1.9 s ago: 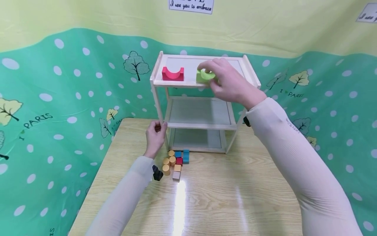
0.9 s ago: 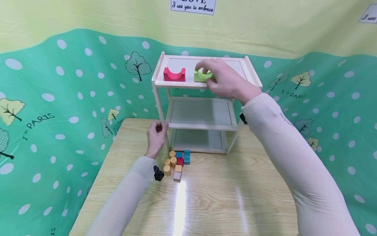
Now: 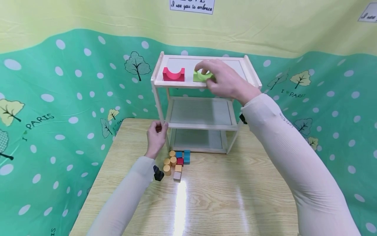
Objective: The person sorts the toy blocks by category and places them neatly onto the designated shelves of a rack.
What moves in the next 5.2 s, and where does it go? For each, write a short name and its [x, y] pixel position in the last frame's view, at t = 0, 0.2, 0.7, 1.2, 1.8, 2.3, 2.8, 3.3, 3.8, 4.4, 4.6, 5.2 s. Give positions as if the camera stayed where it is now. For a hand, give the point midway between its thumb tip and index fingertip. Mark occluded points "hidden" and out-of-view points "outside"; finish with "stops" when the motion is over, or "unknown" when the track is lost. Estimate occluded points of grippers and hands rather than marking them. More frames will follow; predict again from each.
right hand: [199, 74] [199, 74] [205, 69] [215, 72] [222, 82] [224, 92] [220, 103] [217, 114] [210, 126] [203, 135] [201, 137] [198, 141]

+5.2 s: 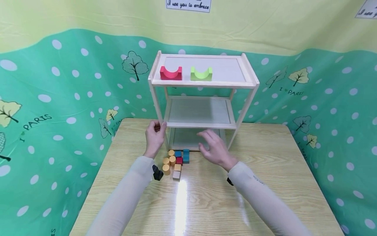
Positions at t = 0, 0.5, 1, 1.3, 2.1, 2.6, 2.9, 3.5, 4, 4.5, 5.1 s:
right hand: [196, 140] [193, 142] [191, 145] [191, 145] [189, 148] [187, 150] [185, 152] [182, 156] stops

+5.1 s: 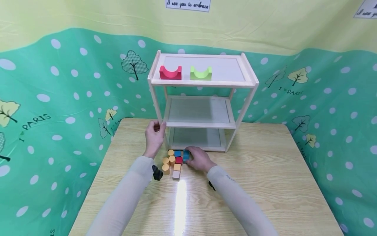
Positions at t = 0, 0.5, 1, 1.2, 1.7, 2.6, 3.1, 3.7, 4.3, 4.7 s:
blue arch block: [186, 156] [187, 155] [187, 156] [188, 156] [188, 156] [190, 156] [193, 152] [195, 148] [198, 145] [202, 143]
right hand: [183, 156] [182, 155] [183, 156] [183, 157] [184, 157] [186, 157] [188, 152] [191, 148] [193, 145] [197, 144]

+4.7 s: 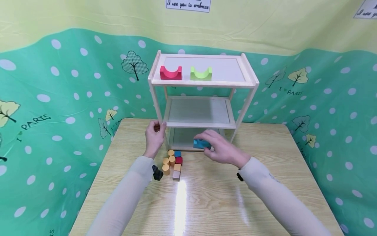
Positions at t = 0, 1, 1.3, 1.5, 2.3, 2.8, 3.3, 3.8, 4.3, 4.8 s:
blue arch block: [202, 144] [219, 126] [223, 118] [228, 111] [237, 83] [233, 76] stops
right hand: [197, 145] [217, 126] [222, 118] [228, 110] [235, 82] [231, 74] [229, 70] stops

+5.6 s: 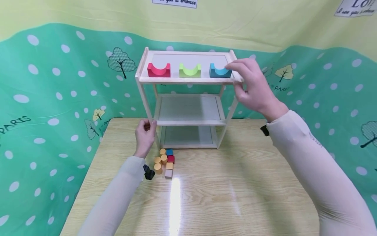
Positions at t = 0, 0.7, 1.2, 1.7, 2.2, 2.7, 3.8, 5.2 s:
right hand: [231, 73] [226, 96] [213, 114] [202, 128] [191, 142] [181, 152] [169, 170] [168, 175]

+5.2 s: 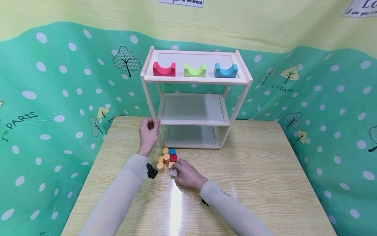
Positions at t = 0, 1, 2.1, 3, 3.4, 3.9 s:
pale wooden cube: [174, 173] [175, 174] [182, 165] [182, 148] [181, 140] [177, 129]
right hand: [171, 175] [172, 176] [179, 166] [179, 148] [178, 141] [174, 131]

